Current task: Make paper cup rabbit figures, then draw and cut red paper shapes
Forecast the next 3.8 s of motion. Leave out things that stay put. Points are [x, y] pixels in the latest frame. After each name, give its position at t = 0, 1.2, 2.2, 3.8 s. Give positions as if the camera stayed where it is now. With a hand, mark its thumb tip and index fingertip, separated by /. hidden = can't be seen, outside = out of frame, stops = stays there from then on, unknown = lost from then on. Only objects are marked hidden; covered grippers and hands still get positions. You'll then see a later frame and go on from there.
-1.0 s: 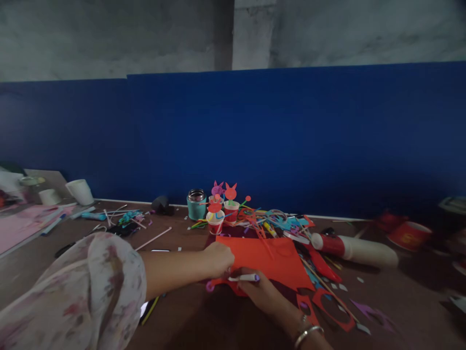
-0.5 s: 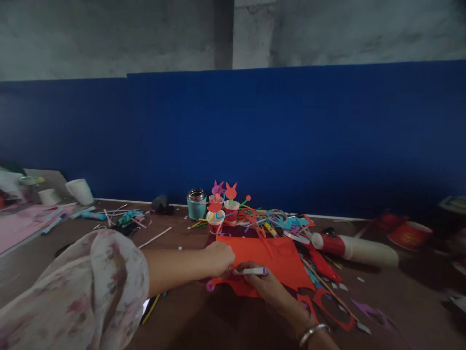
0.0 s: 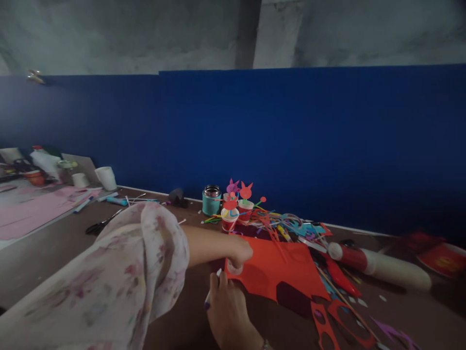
white marker with purple end: [213, 290] [206, 277] [250, 288] [245, 262]
right hand: [221, 297]/[213, 279] [221, 270]/[219, 264] [247, 290]/[234, 281] [241, 266]/[236, 255]

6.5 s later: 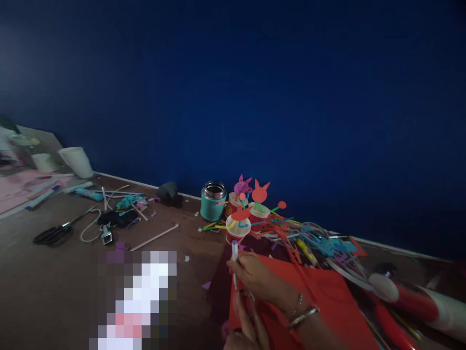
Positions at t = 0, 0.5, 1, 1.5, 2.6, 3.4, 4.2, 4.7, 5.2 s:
white marker with purple end: [235, 262] [253, 266] [272, 289] [281, 311] [302, 324] [300, 321] [286, 295] [267, 307] [266, 309]
small clear tape roll: hidden hidden [244, 296] [243, 296] [244, 297] [227, 276] stops
right hand: [229, 260]/[232, 276] [248, 262]/[248, 279] [264, 282]/[257, 290] [272, 303]/[260, 303] [293, 307]/[282, 319] [293, 306]/[279, 311] [272, 279]/[269, 291] [252, 297]/[258, 306] [251, 298]/[256, 308]

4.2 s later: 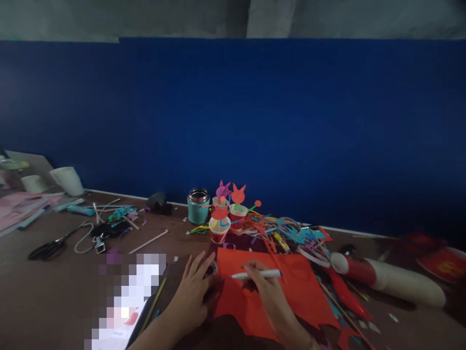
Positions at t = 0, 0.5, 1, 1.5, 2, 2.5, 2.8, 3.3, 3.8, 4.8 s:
white marker with purple end: [257, 275] [246, 290] [245, 293] [243, 293] [243, 292] [247, 293] [247, 293] [243, 295] [256, 286] [251, 289]
left hand: [209, 290]/[224, 277] [204, 298]/[221, 280] stops
right hand: [245, 263]/[245, 275] [233, 284]/[238, 291] [233, 286]/[237, 293] [231, 287]/[237, 294] [232, 285]/[238, 292] [234, 286]/[241, 292] [234, 289]/[241, 294] [231, 290]/[237, 294] [237, 275]/[243, 284] [236, 279]/[246, 289]

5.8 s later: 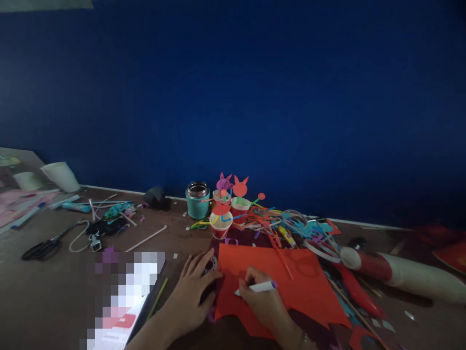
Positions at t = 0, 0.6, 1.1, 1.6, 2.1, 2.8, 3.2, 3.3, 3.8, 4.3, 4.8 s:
white marker with purple end: [256, 288] [248, 289] [246, 290] [247, 288] [253, 284] [253, 284] [249, 286] [249, 286] [254, 284] stops
left hand: [204, 294]/[222, 277] [202, 297]/[222, 278] [203, 296]/[221, 279] [203, 296]/[221, 279] [204, 296]/[222, 278] [219, 309]/[223, 276] [220, 309]/[223, 276] [219, 309]/[223, 276] [221, 309]/[223, 275] [222, 309]/[223, 275] [225, 309]/[224, 275]
right hand: [241, 281]/[250, 289] [233, 282]/[240, 288] [231, 284]/[239, 290] [232, 281]/[240, 289] [237, 275]/[247, 284] [237, 275]/[246, 282] [235, 279]/[243, 286] [236, 279]/[244, 287] [240, 274]/[247, 284] stops

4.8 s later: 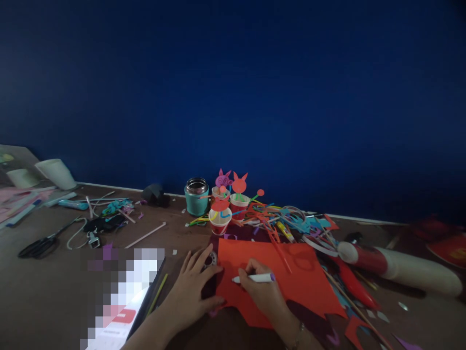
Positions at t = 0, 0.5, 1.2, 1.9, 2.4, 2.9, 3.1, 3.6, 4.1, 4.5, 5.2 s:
left hand: [224, 303]/[223, 270] [224, 303]/[223, 271] [224, 302]/[223, 271] [223, 314]/[222, 269] [224, 308]/[223, 269] [224, 308]/[223, 271] [224, 305]/[222, 271] stops
right hand: [240, 270]/[249, 279] [243, 268]/[253, 278] [244, 274]/[253, 280] [236, 273]/[244, 279] [242, 265]/[249, 278] [238, 275]/[248, 283] [239, 276]/[248, 284] stops

